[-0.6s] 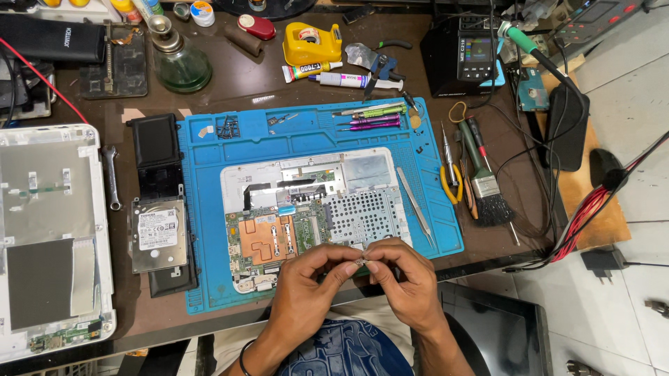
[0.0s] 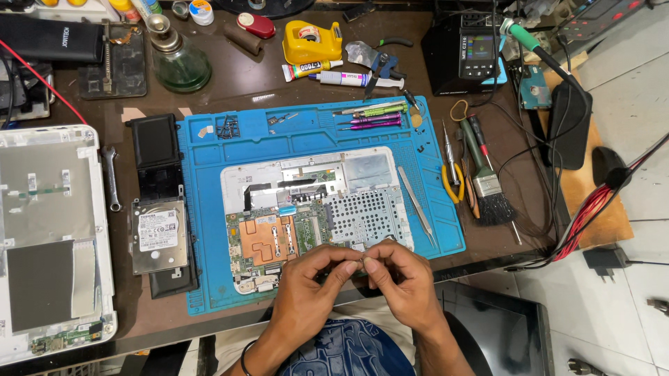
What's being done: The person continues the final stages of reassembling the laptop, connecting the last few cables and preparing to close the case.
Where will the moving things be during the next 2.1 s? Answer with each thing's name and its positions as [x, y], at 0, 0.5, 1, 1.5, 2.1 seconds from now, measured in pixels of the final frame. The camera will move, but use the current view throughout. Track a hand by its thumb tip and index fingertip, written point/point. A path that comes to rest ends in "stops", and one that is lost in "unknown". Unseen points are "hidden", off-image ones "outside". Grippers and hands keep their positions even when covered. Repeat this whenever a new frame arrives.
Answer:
left hand: [355, 262]/[361, 259] [350, 257]/[355, 254] [355, 259]/[361, 256] [309, 262]/[313, 249] [216, 256]/[218, 244]
right hand: [367, 263]/[365, 264] [373, 259]/[362, 256] [365, 267]/[363, 263] [417, 207]/[415, 202] [424, 143]/[423, 138]

